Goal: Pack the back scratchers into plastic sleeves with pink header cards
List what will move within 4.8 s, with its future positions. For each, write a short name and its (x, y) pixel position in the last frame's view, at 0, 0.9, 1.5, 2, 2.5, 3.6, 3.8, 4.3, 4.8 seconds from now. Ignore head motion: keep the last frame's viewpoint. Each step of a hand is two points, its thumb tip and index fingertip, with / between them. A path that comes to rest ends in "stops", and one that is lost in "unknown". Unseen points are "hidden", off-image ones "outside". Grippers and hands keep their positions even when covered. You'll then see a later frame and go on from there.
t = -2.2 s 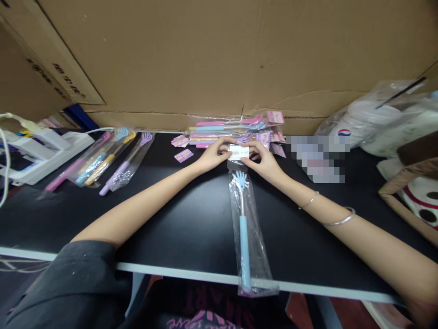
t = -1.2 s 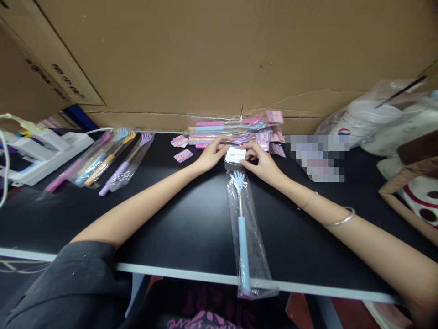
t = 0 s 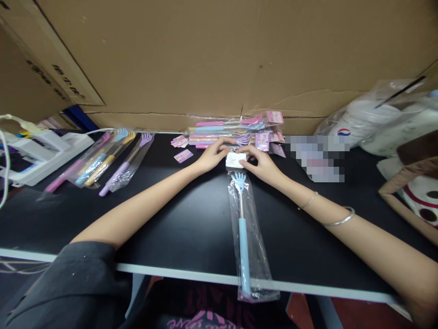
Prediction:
blue back scratcher in clear sleeve: (243, 231) (243, 232) (242, 234) (242, 233) (242, 233) (242, 231) (243, 224) stops
left hand: (230, 149)/(234, 144) (231, 149)/(235, 143) (232, 148)/(236, 146) (231, 149)/(235, 143) (230, 149)/(235, 143) (232, 148)/(234, 143) (234, 149)/(234, 142) (234, 153)/(236, 154) (235, 156)/(236, 152)
right hand: (241, 162)/(236, 154) (240, 162)/(234, 155) (240, 162)/(233, 158) (240, 163)/(233, 157) (240, 163)/(233, 158) (241, 161)/(236, 157) (242, 159)/(241, 148) (245, 154)/(244, 153) (243, 158)/(242, 155)

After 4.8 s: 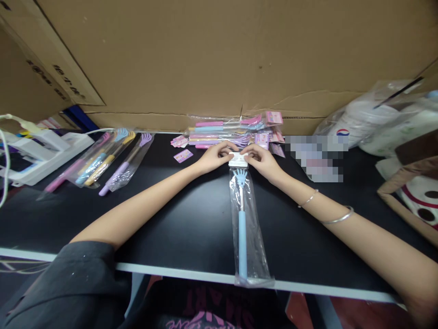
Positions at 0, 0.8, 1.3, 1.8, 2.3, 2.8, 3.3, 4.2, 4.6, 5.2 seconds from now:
blue back scratcher in clear sleeve: (242, 222) (242, 222) (242, 220) (242, 218) (242, 218) (242, 219) (243, 220) (256, 229) (264, 221) (268, 212)

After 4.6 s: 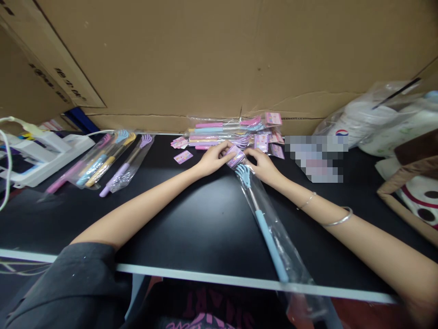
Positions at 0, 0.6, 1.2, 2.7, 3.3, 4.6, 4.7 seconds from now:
blue back scratcher in clear sleeve: (264, 222) (268, 213) (258, 208) (248, 206) stops
pink header card with white back: (235, 156) (235, 155) (238, 148) stops

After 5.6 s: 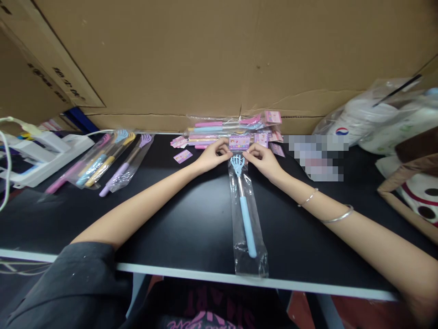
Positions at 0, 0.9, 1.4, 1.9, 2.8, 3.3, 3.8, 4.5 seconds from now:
left hand: (235, 155)/(230, 147) (236, 153)/(233, 148) (239, 151)/(231, 154) (238, 151)/(231, 155) (238, 151)/(229, 157) stops

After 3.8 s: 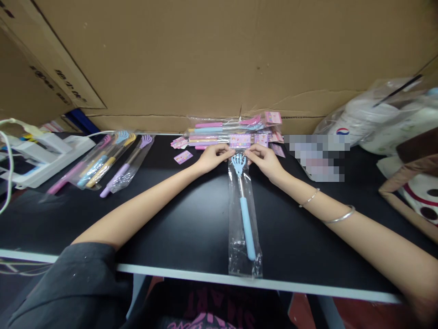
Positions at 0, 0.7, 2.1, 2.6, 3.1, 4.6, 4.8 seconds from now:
blue back scratcher in clear sleeve: (244, 205) (245, 205) (245, 204) (241, 194) (241, 195) (245, 189) (244, 189)
pink header card with white back: (240, 141) (240, 141) (240, 140) (236, 133) (238, 135) (241, 131) (241, 131)
left hand: (237, 152)/(229, 158) (238, 152)/(230, 159) (237, 156)/(232, 157) (236, 146)/(229, 149) (238, 157)/(233, 151) (241, 167)/(237, 168) (241, 166)/(237, 168)

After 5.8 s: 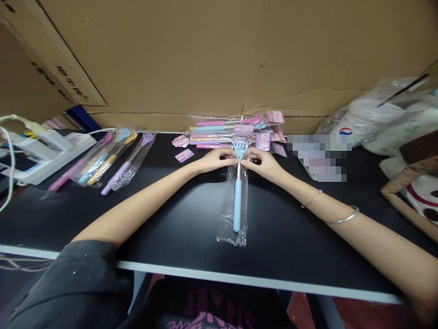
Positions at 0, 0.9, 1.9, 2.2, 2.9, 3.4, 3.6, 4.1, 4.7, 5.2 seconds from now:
blue back scratcher in clear sleeve: (238, 184) (240, 182) (242, 176) (236, 167) (232, 161) (229, 159) (228, 159) (227, 162) (232, 158) (233, 175)
pink header card with white back: (244, 131) (243, 130) (239, 125) (229, 112) (219, 107) (221, 110) (221, 112) (232, 115) (223, 108) (267, 132)
left hand: (239, 162)/(238, 164) (240, 159)/(234, 165) (239, 153)/(234, 160) (233, 140)/(228, 149) (225, 136)/(221, 147) (223, 137)/(220, 148) (224, 137)/(221, 148) (232, 146)/(229, 148) (234, 141)/(228, 143) (251, 166)/(244, 164)
right hand: (238, 163)/(244, 162) (241, 161)/(246, 166) (241, 158)/(246, 163) (238, 167)/(238, 161) (239, 205)/(227, 159) (230, 198)/(228, 154) (230, 197)/(228, 156) (237, 194)/(227, 159) (235, 175)/(234, 156) (261, 136)/(260, 145)

